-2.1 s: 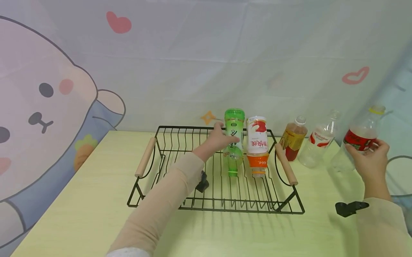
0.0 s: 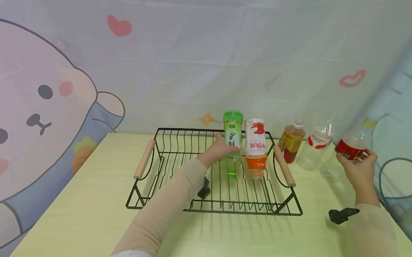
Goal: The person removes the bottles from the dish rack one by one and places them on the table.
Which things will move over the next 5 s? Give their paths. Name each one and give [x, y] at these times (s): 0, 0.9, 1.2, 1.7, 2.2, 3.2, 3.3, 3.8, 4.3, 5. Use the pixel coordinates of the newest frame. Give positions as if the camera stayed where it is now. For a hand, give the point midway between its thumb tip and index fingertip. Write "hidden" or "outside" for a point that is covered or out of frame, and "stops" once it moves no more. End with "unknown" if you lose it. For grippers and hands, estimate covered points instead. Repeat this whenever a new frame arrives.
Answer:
green tea bottle: [232, 143] [228, 138] [227, 132] [222, 126] [225, 136] [240, 157] [242, 159] [247, 166] [245, 171] [247, 175]
left hand: [228, 141] [224, 135] [222, 130] [216, 126] [219, 136] [232, 157] [233, 159] [237, 165] [240, 167] [244, 170]
right hand: [341, 149] [361, 137] [373, 127] [370, 115] [348, 114] [279, 133] [273, 136] [257, 152] [247, 167] [244, 173]

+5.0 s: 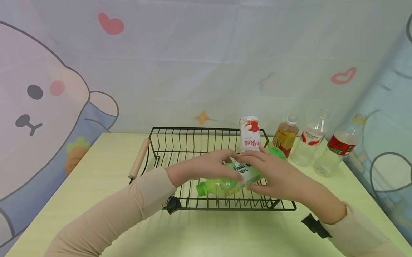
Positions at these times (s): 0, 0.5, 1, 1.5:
green tea bottle: [242, 173] [246, 173] [256, 165] [277, 152]
left hand: [239, 168] [243, 167] [242, 151] [234, 132]
right hand: [239, 171] [243, 169] [253, 163] [272, 153]

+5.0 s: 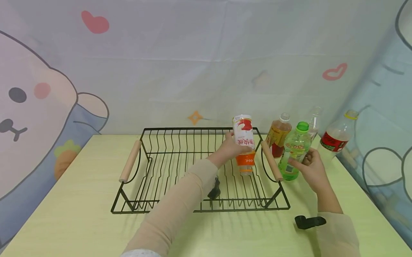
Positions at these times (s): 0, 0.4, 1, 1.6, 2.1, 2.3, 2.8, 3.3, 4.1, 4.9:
green tea bottle: [295, 152] [294, 152] [296, 153] [304, 151] stops
orange and white drink bottle: [244, 144] [244, 144] [244, 144] [243, 142] [238, 136] [236, 134] [236, 136] [238, 145] [240, 161] [242, 170]
left hand: [239, 139] [240, 140] [240, 141] [240, 139] [235, 134] [232, 133] [230, 135] [231, 144] [234, 157] [239, 162]
right hand: [289, 150] [290, 151] [291, 151] [300, 148] [321, 138] [324, 132] [305, 124] [277, 132] [250, 153] [244, 168]

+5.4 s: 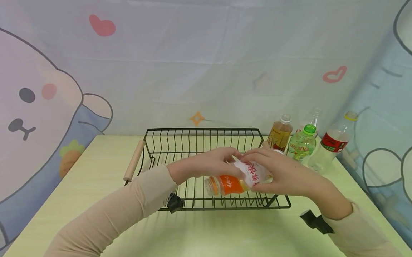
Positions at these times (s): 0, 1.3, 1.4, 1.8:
orange and white drink bottle: [244, 174] [248, 175] [251, 172] [269, 162]
left hand: [241, 166] [239, 161] [237, 159] [229, 153]
right hand: [242, 173] [246, 172] [249, 170] [264, 162]

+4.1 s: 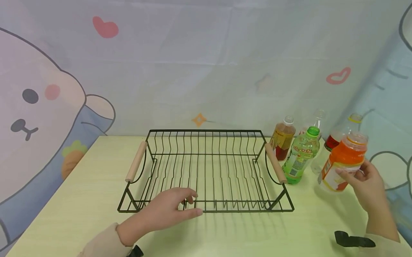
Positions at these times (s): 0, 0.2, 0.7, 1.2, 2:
orange and white drink bottle: [342, 163] [341, 166] [335, 170] stops
right hand: [332, 160] [331, 161] [328, 164] stops

